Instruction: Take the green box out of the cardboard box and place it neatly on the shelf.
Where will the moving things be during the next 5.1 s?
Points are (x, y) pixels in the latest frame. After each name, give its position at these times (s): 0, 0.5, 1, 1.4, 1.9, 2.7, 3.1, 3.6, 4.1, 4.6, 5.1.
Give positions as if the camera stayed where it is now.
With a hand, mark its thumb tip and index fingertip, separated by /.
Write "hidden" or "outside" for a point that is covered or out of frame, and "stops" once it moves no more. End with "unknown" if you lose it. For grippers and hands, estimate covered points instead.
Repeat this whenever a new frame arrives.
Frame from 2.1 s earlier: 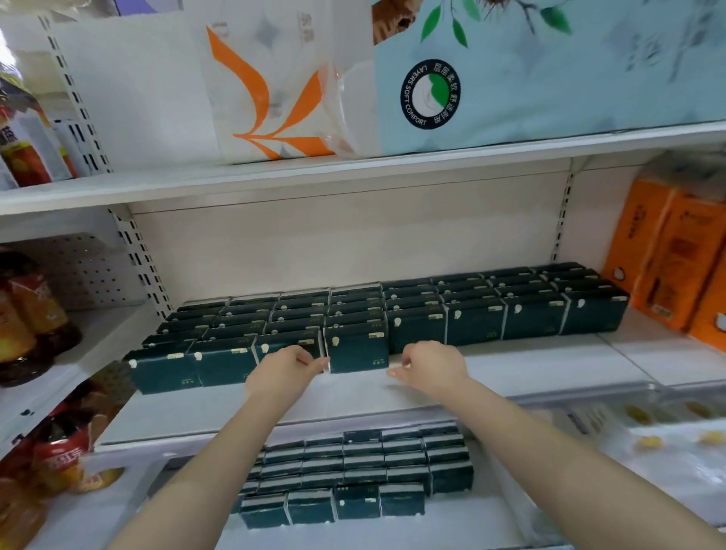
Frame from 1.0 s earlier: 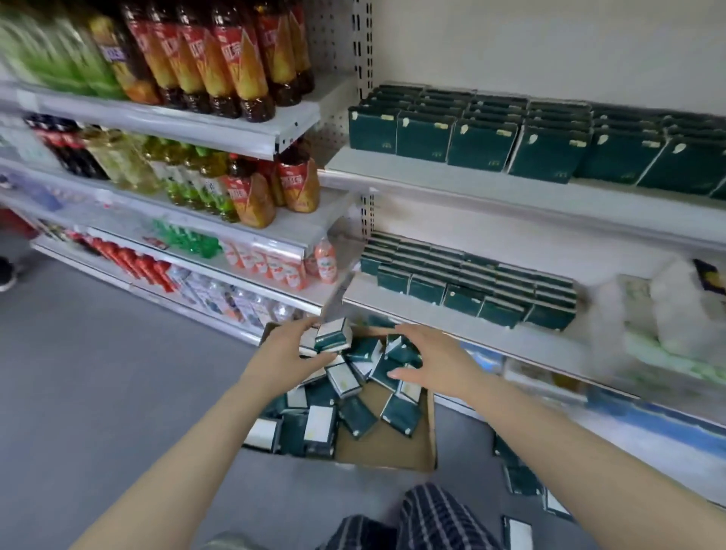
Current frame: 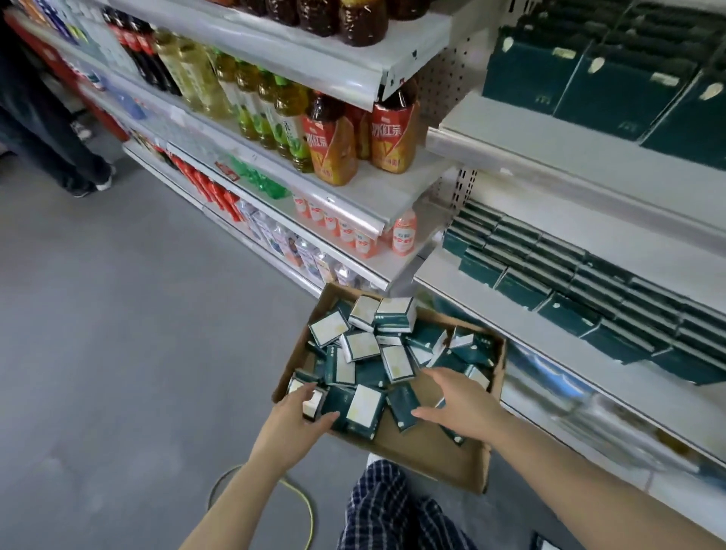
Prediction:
green and white tissue box: (395, 314) (395, 314) (395, 314) (395, 313) (387, 314) (384, 314) (388, 272) (464, 260) (649, 244) outside outside
left hand: (337, 407)/(314, 379) (370, 335)/(355, 315) (387, 326)/(370, 311) (387, 331)/(375, 308) (372, 327)/(365, 297) (366, 307)/(364, 304) (366, 272)/(369, 273) (431, 258)/(422, 253) (644, 247)/(631, 230) outside outside
right hand: (411, 408)/(421, 362) (410, 343)/(428, 320) (395, 324)/(405, 308) (393, 325)/(406, 309) (399, 330)/(407, 304) (400, 301)/(408, 315) (408, 285)/(411, 289) (496, 278)/(489, 274) outside outside outside

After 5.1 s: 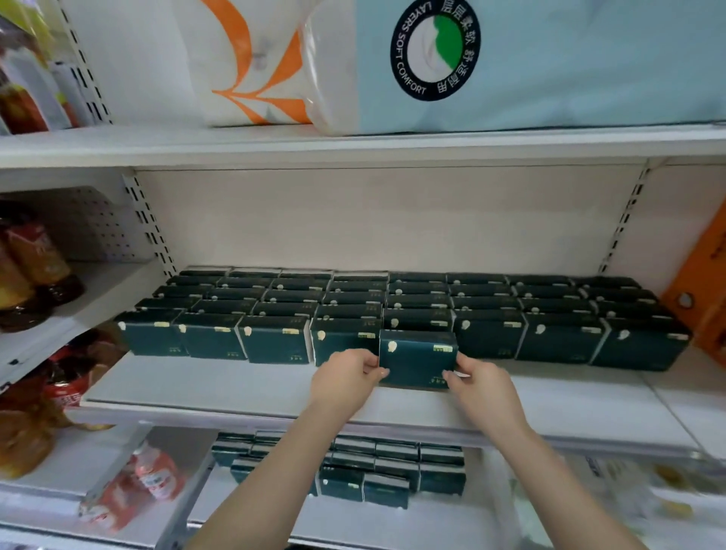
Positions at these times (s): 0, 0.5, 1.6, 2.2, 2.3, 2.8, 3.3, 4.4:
green and white tissue box: (417, 358) (412, 347) (428, 333) stops
left hand: (384, 365)/(377, 363) (385, 353)/(376, 361) (325, 408)/(304, 362) outside/(65, 523) outside outside outside outside
right hand: (446, 369)/(447, 353) (448, 356)/(443, 348) (374, 393)/(382, 344) outside/(186, 470) outside/(155, 506) outside outside outside

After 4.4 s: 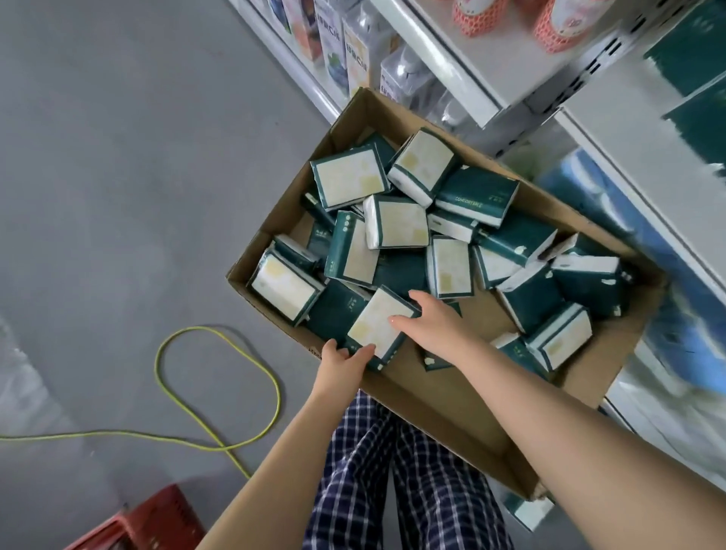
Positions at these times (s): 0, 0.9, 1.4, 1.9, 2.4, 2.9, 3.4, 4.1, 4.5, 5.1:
green and white tissue box: (380, 325) (369, 297) (374, 201) hidden hidden hidden hidden hidden hidden hidden
left hand: (371, 337)/(330, 334) (360, 297)/(332, 292) (368, 263)/(377, 197) unknown
right hand: (392, 314)/(409, 285) (401, 300)/(407, 287) (511, 154)/(390, 195) unknown

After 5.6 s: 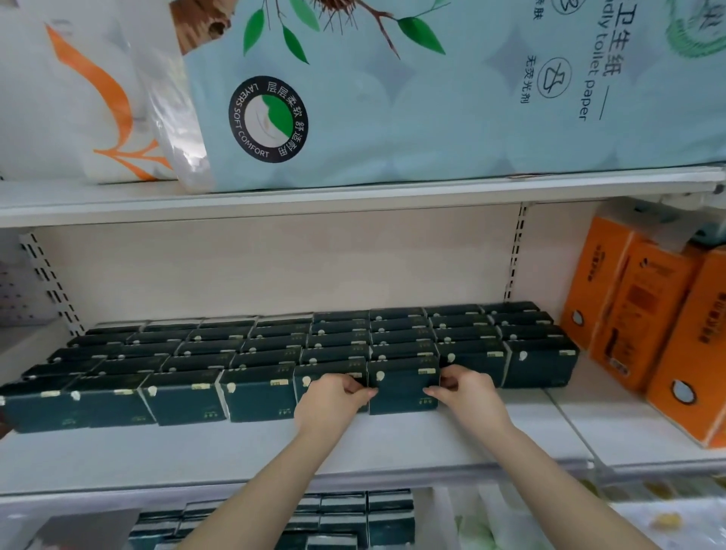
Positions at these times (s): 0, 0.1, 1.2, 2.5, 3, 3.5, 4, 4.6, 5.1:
green and white tissue box: (403, 384) (402, 384) (393, 371) stops
left hand: (375, 383)/(366, 392) (375, 382)/(368, 394) (189, 425)/(181, 395) unknown
right hand: (427, 387)/(434, 380) (426, 387)/(437, 382) (250, 414)/(245, 365) outside outside outside outside outside outside

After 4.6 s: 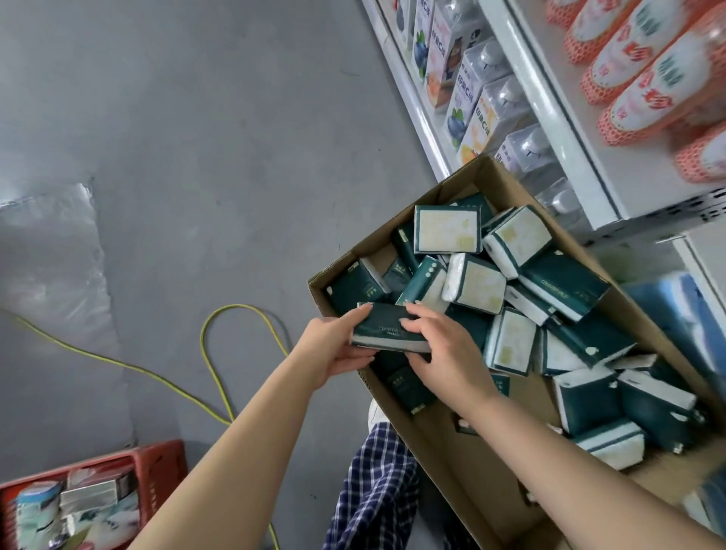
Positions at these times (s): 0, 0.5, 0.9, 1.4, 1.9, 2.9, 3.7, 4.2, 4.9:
green and white tissue box: (389, 328) (515, 386) outside hidden hidden hidden hidden hidden hidden
left hand: (374, 304)/(371, 326) (481, 385)/(465, 363) outside/(723, 524) unknown
right hand: (411, 353)/(407, 323) (565, 373)/(533, 368) unknown

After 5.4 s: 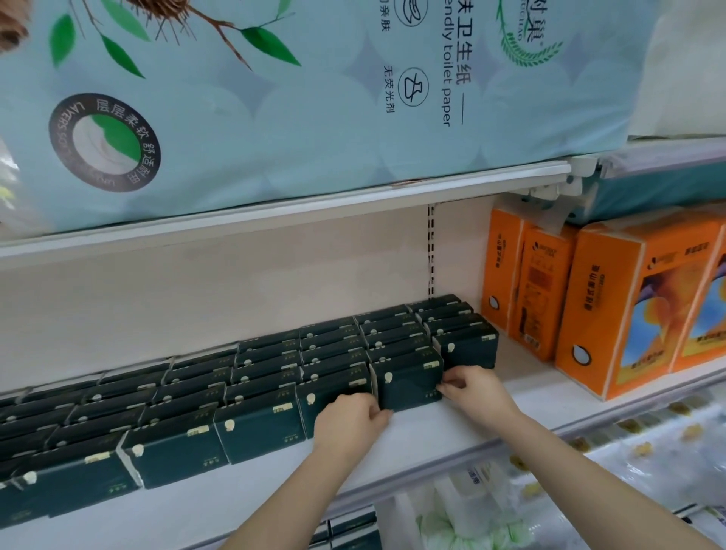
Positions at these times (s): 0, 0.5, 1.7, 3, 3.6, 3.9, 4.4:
left hand: (388, 407)/(371, 423) (340, 366)/(330, 354) unknown
right hand: (440, 384)/(438, 379) (409, 339)/(407, 315) outside outside outside outside outside

